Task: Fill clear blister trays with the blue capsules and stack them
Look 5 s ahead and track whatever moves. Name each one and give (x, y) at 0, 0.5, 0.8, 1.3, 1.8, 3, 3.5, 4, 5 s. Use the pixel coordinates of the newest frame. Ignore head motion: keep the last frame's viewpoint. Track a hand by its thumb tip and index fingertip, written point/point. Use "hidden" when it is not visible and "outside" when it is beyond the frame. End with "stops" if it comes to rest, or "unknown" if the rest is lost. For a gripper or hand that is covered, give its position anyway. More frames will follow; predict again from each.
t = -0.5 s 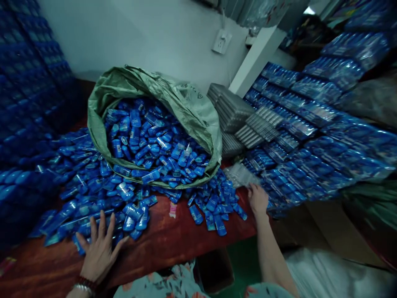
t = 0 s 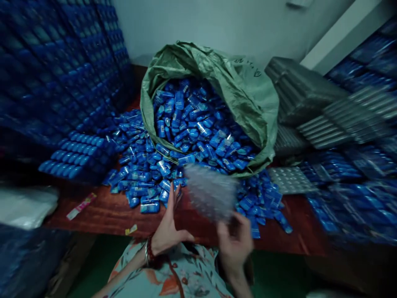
clear blister tray stack: (211, 192) (128, 205) (127, 205) (77, 221) (78, 216) (91, 227) (81, 213) (96, 218) (111, 207)
clear blister tray: hidden hidden hidden (103, 171) (110, 160) stops
clear blister tray: hidden hidden hidden hidden hidden (109, 105) (120, 127) stops
left hand: (192, 229)/(170, 186) (141, 206)/(142, 188) (141, 206)/(147, 190) (88, 219)/(108, 200) (101, 208)/(111, 194) (94, 228)/(116, 202) (104, 206)/(102, 192) (113, 215)/(116, 197) (116, 202)/(111, 191)
right hand: (226, 225)/(231, 216) (142, 221)/(144, 217) (143, 214)/(146, 218) (127, 170)/(125, 176) (96, 196)/(102, 196) (110, 122)/(107, 124) (97, 220)/(104, 213) (111, 222)/(112, 222) (133, 185)/(135, 186)

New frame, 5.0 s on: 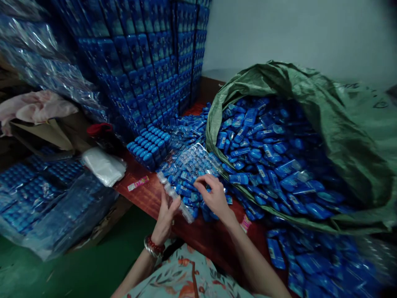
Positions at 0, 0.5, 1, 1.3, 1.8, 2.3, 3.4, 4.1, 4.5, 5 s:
clear blister tray stack: (175, 197) (204, 213) (274, 250) (291, 252) (288, 253) (312, 283) (222, 243) stops
clear blister tray: (195, 166) (190, 165) (190, 165) (190, 165) (190, 165) (190, 165) (195, 167) (162, 132) (150, 138) (150, 138)
clear blister tray: hidden hidden (279, 261) outside (369, 257) (346, 258) stops
left hand: (179, 195)/(169, 182) (194, 217)/(189, 199) (233, 226)/(234, 209) (235, 217)/(253, 217) (257, 239)/(243, 223) (291, 277)/(281, 265) (188, 176)/(177, 163) (147, 144)/(139, 137) (141, 148)/(128, 141) (200, 197)/(201, 196)
right hand: (192, 185)/(192, 186) (198, 230)/(198, 230) (333, 288)/(318, 288) outside (361, 266)/(347, 256) (309, 275)/(306, 264) (227, 203)/(224, 198) (231, 198)/(231, 190) (234, 209)/(230, 203) (212, 195)/(209, 187)

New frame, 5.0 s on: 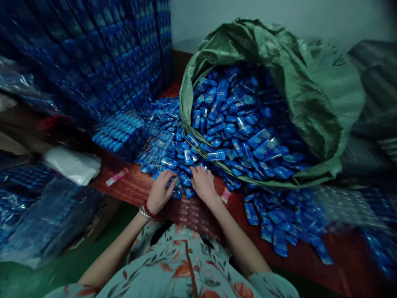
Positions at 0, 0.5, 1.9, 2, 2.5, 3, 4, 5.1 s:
clear blister tray stack: (195, 215) (202, 206) stops
small blue bottle: hidden hidden (194, 194) (192, 197) (202, 195) (201, 191) hidden hidden
small blue bottle: hidden (230, 187) (221, 198) (221, 200) (209, 202) (210, 199) (207, 195) (203, 194)
left hand: (177, 179)/(180, 178) (191, 214)/(199, 203) (192, 203)/(192, 191) (192, 207)/(191, 193) (192, 203)/(199, 194) (189, 198)/(198, 191) (194, 202)/(199, 197) (191, 201)/(196, 197)
right hand: (192, 175)/(189, 168) (228, 190)/(228, 187) (222, 197)/(222, 192) (220, 203)/(222, 195) (209, 207)/(210, 200) (212, 206)/(211, 198) (209, 198)/(204, 196) (212, 197)/(206, 195)

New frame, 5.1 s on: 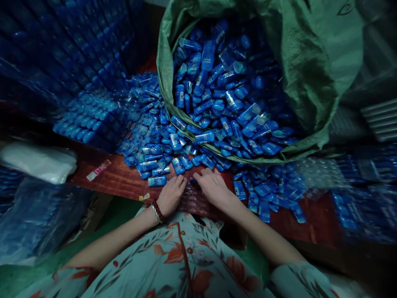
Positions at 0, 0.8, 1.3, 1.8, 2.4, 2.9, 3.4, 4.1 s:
small blue bottle: (178, 166) (178, 166) (178, 166) (178, 166) (178, 164) (165, 175) (179, 179) (182, 179)
small blue bottle: hidden hidden hidden hidden (213, 160) (198, 180) (194, 181) (195, 180)
left hand: (181, 186)/(186, 181) (179, 186)/(186, 180) (180, 186)/(187, 180) (175, 166)/(177, 165) (179, 170)/(185, 160) (164, 181)/(165, 174) (172, 181)/(179, 176) (173, 181)/(180, 177)
right hand: (201, 180)/(196, 179) (199, 183)/(196, 180) (196, 182)/(192, 179) (194, 161)/(193, 160) (208, 159)/(208, 156) (204, 186)/(197, 180) stops

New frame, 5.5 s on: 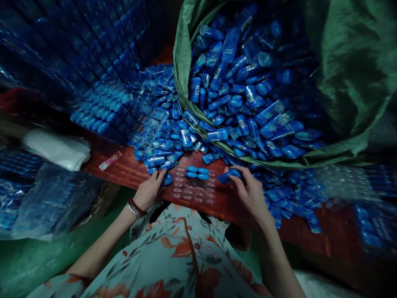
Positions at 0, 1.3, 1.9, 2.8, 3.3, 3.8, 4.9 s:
small blue bottle: (166, 179) (194, 188) (184, 178) stops
small blue bottle: (228, 175) (206, 188) (196, 179) stops
small blue bottle: hidden (169, 165) (169, 165) (164, 179) (183, 188) (185, 184) (174, 183)
small blue bottle: (211, 157) (211, 157) (210, 158) (222, 178) (199, 193) (195, 190) (187, 183)
left hand: (164, 184)/(167, 170) (184, 186)/(192, 183) (184, 182)/(182, 182) (157, 187)/(161, 177) (177, 193)/(185, 185) (179, 188)/(187, 181) (159, 163)/(151, 159)
right hand: (230, 175)/(229, 167) (204, 191)/(196, 182) (220, 170)/(209, 158) (221, 180)/(223, 171) (206, 198)/(196, 190) (202, 193)/(193, 188) (187, 162)/(182, 158)

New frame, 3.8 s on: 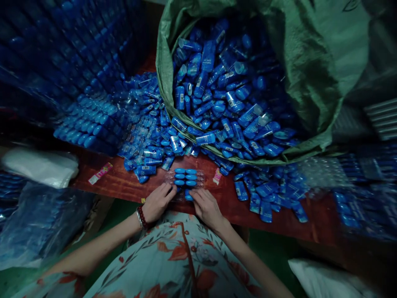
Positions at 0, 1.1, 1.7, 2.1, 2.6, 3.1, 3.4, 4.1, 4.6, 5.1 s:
small blue bottle: (177, 190) (165, 191) stops
small blue bottle: (189, 195) (178, 190) stops
small blue bottle: (146, 171) (144, 172) (159, 201) (171, 195) hidden hidden hidden (162, 196) stops
small blue bottle: hidden hidden (182, 162) (189, 194) hidden hidden hidden (176, 196) stops
small blue bottle: hidden hidden (138, 177) (138, 177) (138, 177) (137, 177) (134, 180) (164, 204) stops
small blue bottle: hidden hidden hidden hidden hidden hidden (144, 162) (180, 204) (180, 207) (191, 202)
left hand: (172, 195)/(180, 187) (151, 172)/(142, 168) (157, 202)/(159, 194) (169, 201)/(175, 193) (173, 199)/(175, 194) (146, 180)/(132, 172) (138, 186)/(133, 175) (152, 215)/(159, 204) (160, 223)/(167, 205) (156, 229)/(163, 213)
right hand: (195, 198)/(186, 193) (177, 169)/(172, 165) (187, 163)/(182, 159) (196, 198)/(189, 193) (180, 198)/(176, 195) (162, 177)/(160, 174) (143, 162)/(140, 159) (188, 209)/(178, 204) (187, 208)/(179, 203) (194, 202)/(197, 194)

